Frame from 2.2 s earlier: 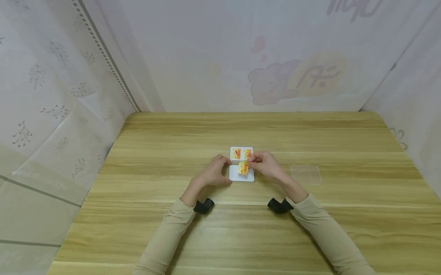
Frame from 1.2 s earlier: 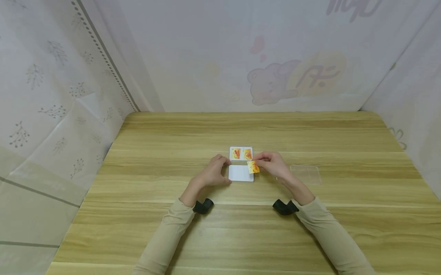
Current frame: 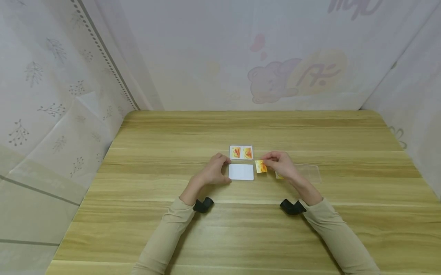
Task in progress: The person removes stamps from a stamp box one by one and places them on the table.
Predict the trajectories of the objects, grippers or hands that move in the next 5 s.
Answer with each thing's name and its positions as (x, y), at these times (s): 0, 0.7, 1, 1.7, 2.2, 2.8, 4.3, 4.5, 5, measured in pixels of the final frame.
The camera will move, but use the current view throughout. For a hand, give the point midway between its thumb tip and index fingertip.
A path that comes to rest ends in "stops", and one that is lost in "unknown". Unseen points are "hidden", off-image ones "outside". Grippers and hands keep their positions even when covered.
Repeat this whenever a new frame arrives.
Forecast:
left hand: (225, 174) (225, 174) (225, 174) (225, 174) (226, 172) (246, 163) (293, 169) stops
right hand: (257, 162) (262, 165) (262, 167) (263, 168) (265, 162) (277, 159) (306, 166) (309, 168) (310, 173)

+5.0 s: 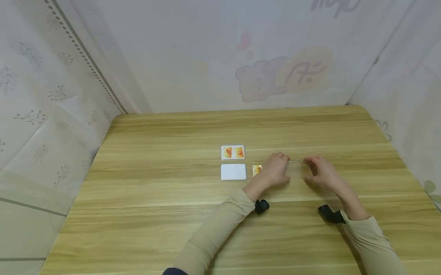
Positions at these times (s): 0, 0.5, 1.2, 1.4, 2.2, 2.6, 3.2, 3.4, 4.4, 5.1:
clear plastic box lid: (296, 170) (297, 169) (298, 168) (295, 167) (281, 165) (271, 165) (259, 164) (255, 164) (238, 166) (232, 169)
left hand: (284, 169) (284, 169) (284, 167) (281, 166) (268, 164) (258, 163) (245, 164) (242, 164) (224, 167) (218, 171)
right hand: (301, 170) (301, 171) (302, 169) (300, 168) (287, 165) (277, 165) (264, 166) (261, 165) (243, 167) (237, 171)

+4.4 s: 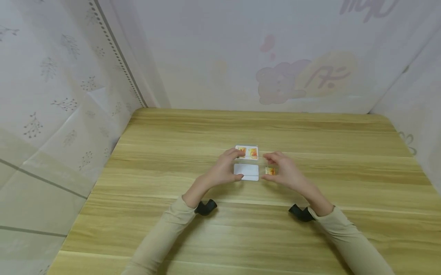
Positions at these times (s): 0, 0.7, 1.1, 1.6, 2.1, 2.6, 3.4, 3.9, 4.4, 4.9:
left hand: (239, 167) (233, 170) (233, 171) (232, 172) (232, 172) (232, 172) (232, 172) (232, 169) (230, 156) (229, 150)
right hand: (258, 168) (251, 172) (250, 173) (250, 175) (249, 175) (250, 175) (249, 175) (250, 170) (251, 160) (250, 154)

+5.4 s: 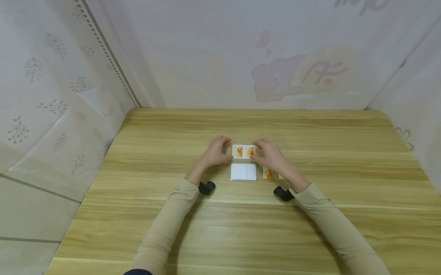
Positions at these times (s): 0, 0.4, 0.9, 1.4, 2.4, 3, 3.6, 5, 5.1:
clear plastic box lid: (243, 151) (243, 151) (244, 151) (244, 151) (244, 150) (244, 151) (244, 150) (254, 150) (255, 150)
right hand: (247, 151) (245, 151) (244, 151) (244, 151) (243, 152) (243, 152) (244, 151) (256, 152) (257, 152)

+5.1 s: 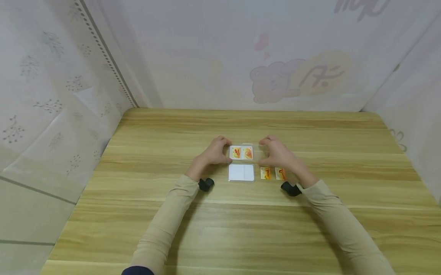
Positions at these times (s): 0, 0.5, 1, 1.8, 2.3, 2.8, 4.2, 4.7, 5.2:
clear plastic box lid: (253, 151) (260, 152) (268, 152) (279, 153) (286, 152) (296, 153) (303, 155) stops
right hand: (254, 153) (261, 154) (269, 154) (281, 154) (290, 154) (299, 155) (304, 157) (303, 155) (294, 152)

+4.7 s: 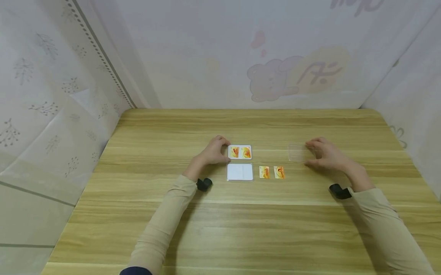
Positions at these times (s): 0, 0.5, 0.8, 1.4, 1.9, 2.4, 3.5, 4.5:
right hand: (302, 154) (293, 151) (284, 149) (269, 149) (258, 149) (249, 148) (240, 152) (240, 153)

